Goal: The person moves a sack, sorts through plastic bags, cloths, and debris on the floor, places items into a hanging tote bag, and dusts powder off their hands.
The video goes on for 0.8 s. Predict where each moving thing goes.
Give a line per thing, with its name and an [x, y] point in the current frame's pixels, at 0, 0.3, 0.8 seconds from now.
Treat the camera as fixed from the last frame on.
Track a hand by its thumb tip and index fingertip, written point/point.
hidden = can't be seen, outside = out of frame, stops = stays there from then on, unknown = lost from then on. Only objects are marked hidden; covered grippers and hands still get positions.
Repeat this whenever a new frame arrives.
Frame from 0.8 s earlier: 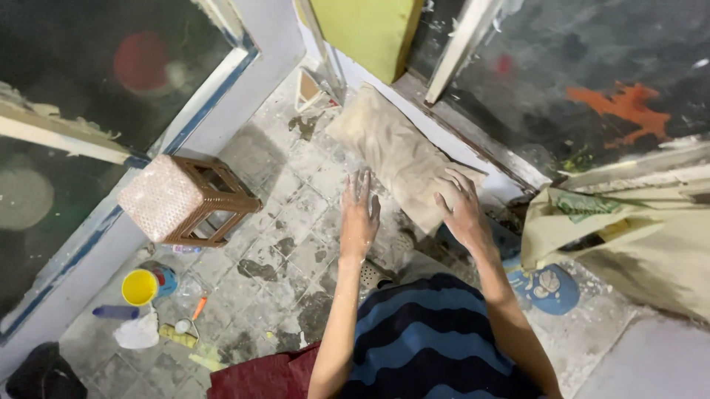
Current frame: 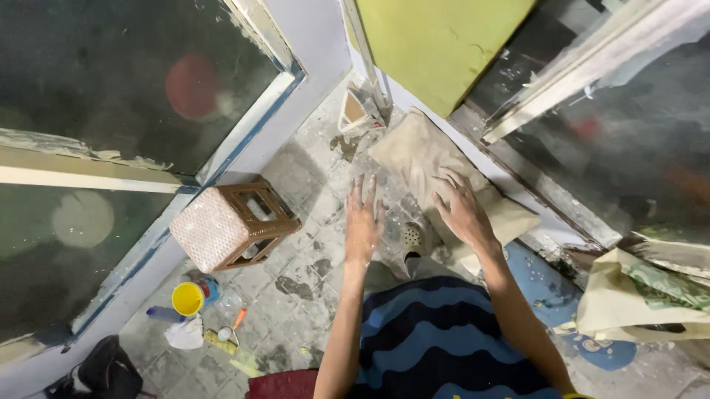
left hand: [380, 204]/[373, 176] [366, 167]/[360, 142] [352, 122]/[349, 96]
right hand: [433, 195]/[435, 176] [416, 163]/[417, 147] [401, 123]/[407, 104]

